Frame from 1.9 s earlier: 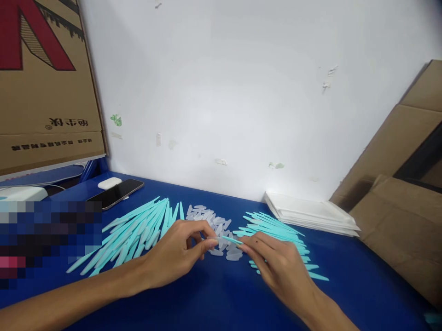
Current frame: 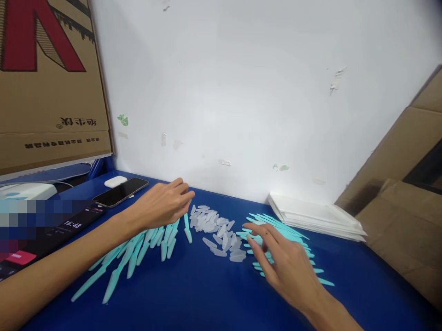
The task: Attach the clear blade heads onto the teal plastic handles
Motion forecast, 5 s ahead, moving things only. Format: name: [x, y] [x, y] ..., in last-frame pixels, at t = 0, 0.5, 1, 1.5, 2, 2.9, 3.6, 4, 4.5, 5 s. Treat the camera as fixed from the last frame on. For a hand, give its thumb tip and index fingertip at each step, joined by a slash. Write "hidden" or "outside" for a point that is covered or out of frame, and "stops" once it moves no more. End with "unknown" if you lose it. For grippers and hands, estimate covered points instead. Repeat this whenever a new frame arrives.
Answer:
teal plastic handle: hidden hidden hidden hidden hidden hidden [248, 238] [238, 256] [233, 252] [231, 233]
left hand: [187, 201]/[186, 201] [183, 232]/[187, 232] [185, 230]/[187, 235] [186, 231]/[180, 239] [206, 254]/[213, 251] [207, 247]/[207, 248] [208, 244]/[215, 240] [220, 252]/[219, 254] [216, 244]/[217, 253] [209, 242]/[215, 241]
right hand: [253, 243]/[245, 227] [253, 243]/[243, 234] [259, 236]/[251, 233] [265, 239]/[262, 233] [263, 239]/[266, 242] [258, 236]/[256, 236] [258, 243]/[247, 241] [241, 264]/[230, 240] [244, 258]/[239, 266] [256, 240]/[248, 224]

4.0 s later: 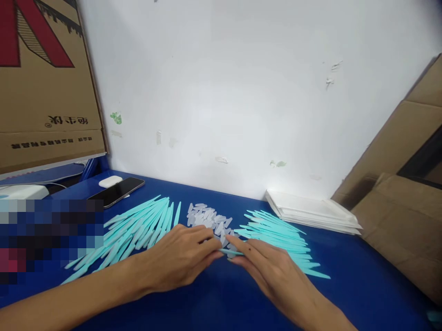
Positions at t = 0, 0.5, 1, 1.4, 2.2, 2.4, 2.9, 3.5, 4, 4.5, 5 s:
teal plastic handle: [235, 253] [230, 249] [227, 230] [182, 201] hidden hidden hidden hidden hidden hidden hidden
teal plastic handle: hidden hidden hidden hidden hidden hidden hidden [241, 242] [234, 247] [233, 247] [232, 256]
clear blade head: hidden hidden hidden hidden hidden hidden hidden [216, 238] [222, 242] stops
left hand: [217, 250]/[215, 252] [212, 242]/[213, 251] [206, 240]/[212, 239] [176, 215]/[178, 221] [198, 243]/[202, 241] [199, 241]/[198, 245] [204, 235]/[205, 239] [210, 240]/[214, 241] [213, 246]/[220, 243] [207, 244]/[220, 243] [217, 256]/[229, 255]
right hand: [238, 261]/[226, 237] [241, 255]/[236, 263] [253, 237]/[245, 221] [262, 225]/[256, 218] [262, 236]/[262, 239] [261, 234]/[261, 237] [261, 232]/[254, 231] [249, 248]/[233, 230] [241, 252]/[228, 242] [241, 252]/[229, 243] [236, 264]/[223, 236]

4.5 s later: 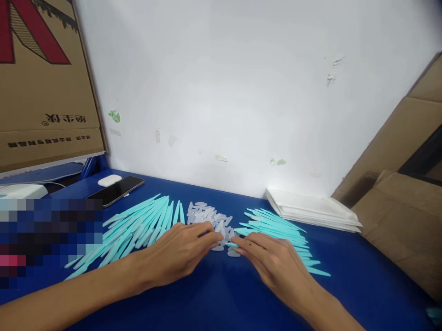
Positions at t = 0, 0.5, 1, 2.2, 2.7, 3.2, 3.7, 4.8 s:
teal plastic handle: [233, 246] [232, 255] [234, 247] [204, 189] hidden hidden hidden hidden
left hand: [207, 243]/[220, 241] [217, 255]/[229, 254] [213, 243]/[228, 243] [187, 193]/[191, 189] [176, 200]/[183, 184] [184, 216]/[180, 227] [181, 229]/[184, 233] [211, 234]/[211, 236]
right hand: [241, 251]/[229, 241] [236, 262]/[223, 234] [234, 257]/[227, 233] [253, 236]/[242, 221] [251, 239]/[239, 227] [250, 238]/[240, 230] [264, 236]/[260, 233] [263, 234]/[246, 229]

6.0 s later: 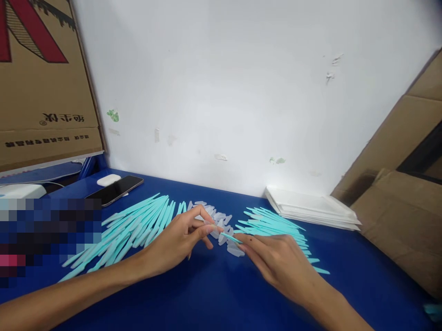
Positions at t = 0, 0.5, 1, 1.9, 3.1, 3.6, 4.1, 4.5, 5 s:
teal plastic handle: [233, 238] [228, 250] [225, 256] hidden hidden hidden hidden hidden hidden
clear blade head: [218, 230] [214, 245] [211, 253] hidden hidden hidden hidden hidden hidden
teal plastic handle: hidden hidden hidden hidden hidden hidden hidden [240, 223] [241, 235]
clear blade head: hidden hidden hidden hidden hidden [197, 214] [215, 235] [215, 228] [212, 225]
left hand: [217, 223]/[213, 229] [221, 248]/[218, 250] [219, 256]/[228, 260] [181, 222]/[176, 232] [193, 221]/[193, 223] [202, 217]/[200, 221] [210, 236]/[216, 232] [203, 235]/[224, 222] [210, 228]/[208, 229]
right hand: [244, 246]/[232, 236] [236, 259]/[230, 249] [235, 264]/[228, 257] [257, 229]/[254, 225] [259, 231]/[252, 227] [258, 229]/[249, 224] [255, 230]/[248, 228] [252, 233]/[245, 227] [246, 241]/[240, 234]

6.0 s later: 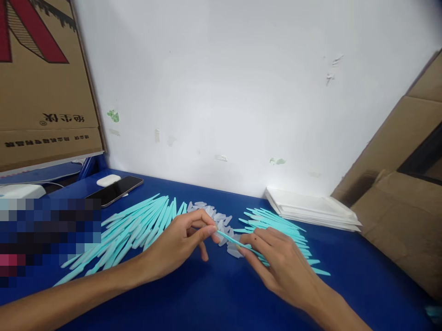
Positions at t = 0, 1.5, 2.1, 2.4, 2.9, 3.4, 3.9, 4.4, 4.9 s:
clear blade head: hidden hidden hidden hidden hidden hidden hidden [218, 227] [208, 225]
left hand: [218, 225]/[216, 235] [197, 222]/[199, 226] [183, 220]/[184, 220] [185, 225]/[183, 224] [192, 223]/[190, 225] [188, 245]/[225, 236] [201, 240]/[212, 243] [207, 232]/[218, 227] [214, 228]/[217, 228]
right hand: [244, 249]/[239, 246] [253, 230]/[246, 212] [252, 234]/[243, 229] [250, 235]/[241, 229] [253, 236]/[244, 229] [259, 237]/[246, 229] [272, 245]/[250, 234] [264, 235]/[242, 228] [254, 240]/[237, 230]

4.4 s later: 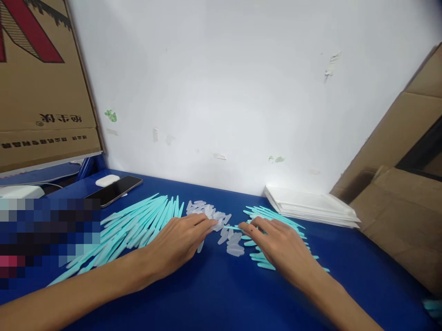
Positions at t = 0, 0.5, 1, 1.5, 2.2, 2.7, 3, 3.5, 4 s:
teal plastic handle: [235, 227] [233, 234] [233, 230] [227, 242] [230, 249] hidden hidden hidden hidden
clear blade head: [217, 225] [207, 224] [214, 226] [214, 239] hidden hidden hidden hidden hidden
left hand: [206, 230]/[217, 225] [213, 226]/[216, 226] [217, 225]/[213, 230] [222, 243]/[222, 245] [215, 254]/[228, 247] [171, 219]/[174, 224] [185, 221]/[178, 232] [201, 246]/[197, 247] [196, 234]/[200, 241]
right hand: [263, 233]/[241, 226] [253, 237]/[236, 228] [253, 235]/[238, 228] [240, 248]/[229, 235] [239, 251]/[227, 239] [257, 228]/[251, 224] [262, 231]/[254, 226] [260, 228]/[256, 230] [267, 226]/[252, 223]

